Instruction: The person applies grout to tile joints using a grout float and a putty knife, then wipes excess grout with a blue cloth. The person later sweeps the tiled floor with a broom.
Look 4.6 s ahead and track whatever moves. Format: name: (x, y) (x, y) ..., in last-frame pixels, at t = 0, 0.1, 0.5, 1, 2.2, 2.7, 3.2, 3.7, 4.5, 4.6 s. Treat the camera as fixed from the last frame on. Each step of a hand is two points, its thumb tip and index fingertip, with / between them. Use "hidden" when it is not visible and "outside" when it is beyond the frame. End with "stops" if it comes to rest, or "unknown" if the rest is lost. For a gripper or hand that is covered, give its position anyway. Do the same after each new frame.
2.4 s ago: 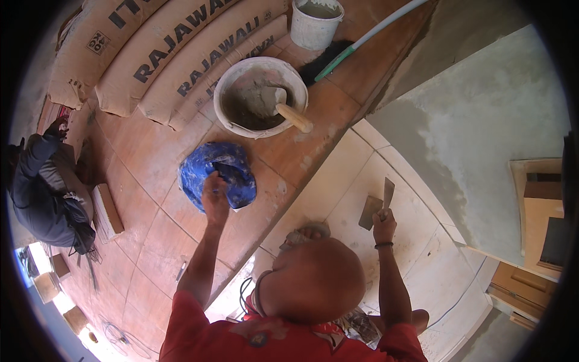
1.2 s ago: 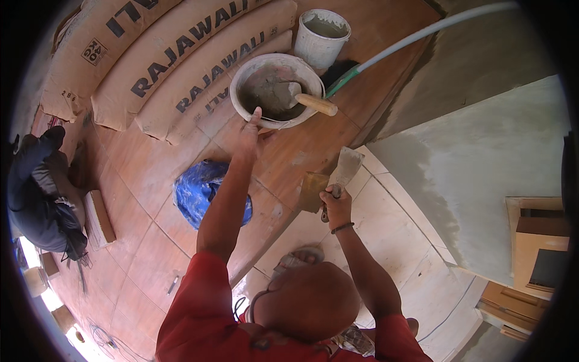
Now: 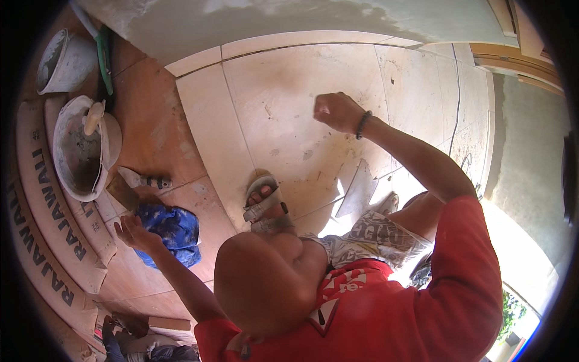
white angular tile piece: (358, 190) (358, 190) (348, 187) (411, 155) (135, 232) hidden hidden hidden hidden hidden
left hand: (128, 216)/(124, 214) (145, 202)/(134, 197) (250, 147)/(244, 134) (277, 137)/(274, 121) (124, 227)/(105, 224) (242, 180)/(225, 158) (88, 198)/(85, 166) unknown
right hand: (318, 117)/(320, 117) (361, 143)/(363, 142) (338, 202)/(367, 190) (417, 173)/(414, 166) (421, 138)/(422, 139) (404, 238)/(400, 240) (331, 300)/(322, 297) (367, 338)/(358, 340) outside (403, 361)/outside

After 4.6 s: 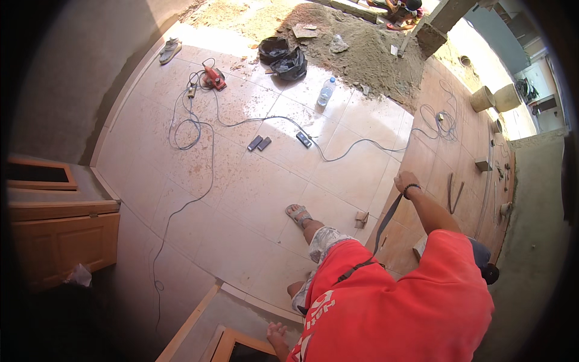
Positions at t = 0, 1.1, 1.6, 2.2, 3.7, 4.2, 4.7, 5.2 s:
green broom with black bristles and long pale handle: outside outside outside outside outside outside outside (304, 313)
left hand: (276, 326)/(272, 321) (228, 157)/(225, 153) (313, 145)/(315, 139) (380, 176)/(370, 172) (361, 235)/(356, 223) (363, 224)/(358, 214) (377, 222)/(373, 216) (395, 182)/(390, 177)
right hand: (398, 180)/(402, 182) (318, 302)/(316, 302) (282, 300)/(284, 296) (288, 313)/(288, 309) outside outside outside (280, 342)/(282, 338)

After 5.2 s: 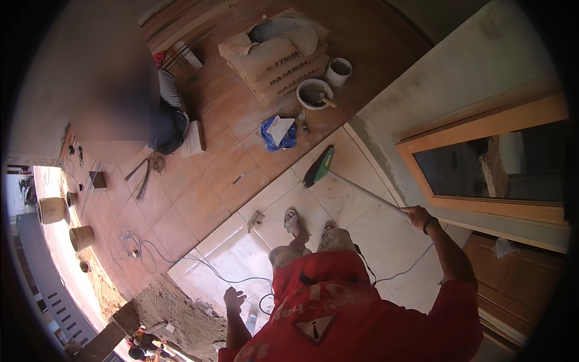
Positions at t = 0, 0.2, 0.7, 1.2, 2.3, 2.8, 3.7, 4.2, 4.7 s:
green broom with black bristles and long pale handle: (362, 189) (357, 180) (377, 251) (368, 196) (381, 225) (369, 214) (383, 232) (395, 258) (396, 248)
left hand: (231, 288)/(232, 287) (226, 282)/(226, 282) (236, 273)/(234, 270) (245, 275)/(242, 269) (265, 264)/(261, 258) (261, 263)/(258, 258) (261, 246)/(259, 241) (269, 271)/(264, 265) (293, 261)/(288, 254)
right hand: (408, 214)/(402, 208) (392, 212)/(388, 205) (397, 282)/(395, 274) (384, 229)/(381, 222) (391, 255)/(389, 251) (394, 256)/(392, 249) (401, 274)/(400, 265) (402, 289)/(401, 284) (401, 279)/(399, 279)

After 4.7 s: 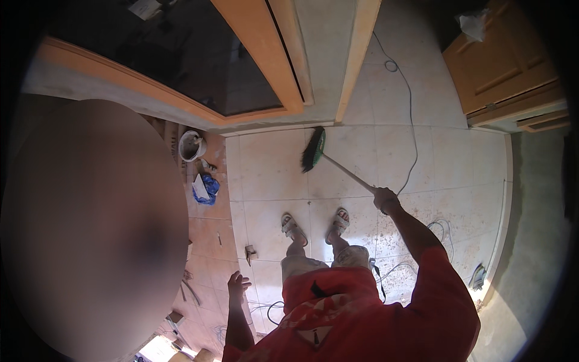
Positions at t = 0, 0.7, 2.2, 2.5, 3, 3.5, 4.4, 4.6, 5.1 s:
green broom with black bristles and long pale handle: (346, 171) (360, 186) (370, 174) (373, 187) (385, 189) (389, 174) (372, 46) (384, 71) (410, 208)
left hand: (241, 276)/(240, 272) (248, 287)/(247, 284) (259, 281)/(258, 277) (262, 289)/(260, 285) (259, 282)/(256, 279) (267, 240)/(265, 234) (380, 6)/outside (384, 9)/outside (373, 3)/outside
right hand: (376, 197)/(377, 197) (393, 214)/(392, 211) (398, 200)/(395, 196) (411, 214)/(407, 209) (418, 217)/(415, 212) (415, 203)/(413, 200) (382, 75)/(381, 74) (392, 98)/(391, 99) (427, 260)/(425, 245)

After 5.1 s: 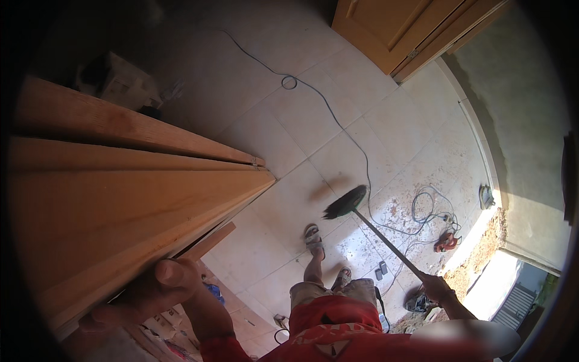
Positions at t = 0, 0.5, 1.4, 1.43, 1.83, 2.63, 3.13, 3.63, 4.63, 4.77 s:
green broom with black bristles and long pale handle: (385, 242) (350, 198) (366, 194) (368, 192) (383, 187) (375, 222) (371, 303) (372, 337) (358, 330) (339, 296)
left hand: (170, 263)/(86, 299) (161, 243)/(81, 276) (170, 244)/(86, 269) (171, 245)/(87, 269) (163, 243)/(86, 265) (146, 215)/(71, 236) (260, 294)/(245, 273) (253, 314)/(246, 302) (236, 331)/(233, 325) (246, 334)/(242, 327)
right hand: (423, 280)/(416, 268) (384, 235)/(382, 231) (409, 210)/(401, 204) (411, 208)/(402, 202) (416, 218)/(409, 210) (396, 262)/(391, 249) (370, 333)/(369, 324) outside/(371, 358) outside/(376, 355) (363, 329)/(360, 320)

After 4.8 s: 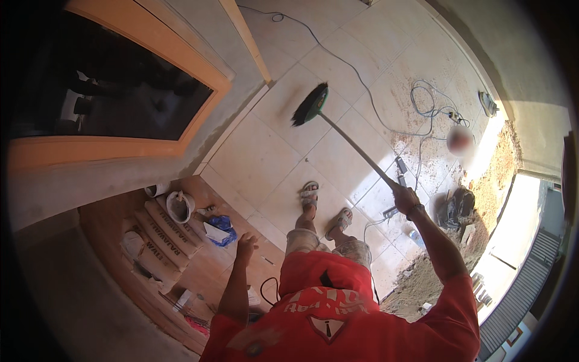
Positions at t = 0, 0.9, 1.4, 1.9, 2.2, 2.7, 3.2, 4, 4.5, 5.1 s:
green broom with black bristles and long pale handle: (355, 147) (409, 221) (284, 180) (406, 243) (338, 177) (328, 139) (267, 187) (234, 149) (237, 163) (318, 258)
metal corner trowel: hidden (300, 245) (300, 245) (300, 245) (300, 245) (300, 245) (300, 245) (300, 245) (303, 247) (375, 226)
left hand: (253, 235)/(250, 231) (288, 272)/(283, 268) (276, 285)/(273, 281) (268, 277)/(267, 273) (274, 272)/(271, 267) (310, 297)/(308, 297) (406, 252)/(405, 252) (329, 240)/(326, 246) (312, 242)/(308, 245) (386, 224)/(389, 220)
right hand: (396, 192)/(389, 180) (444, 255)/(438, 244) (329, 202)/(326, 196) (438, 266)/(433, 257) (406, 207)/(395, 197) (379, 122)/(370, 119) (262, 144)/(258, 149) (216, 114)/(214, 117) (209, 139)/(209, 145) (287, 242)/(293, 246)

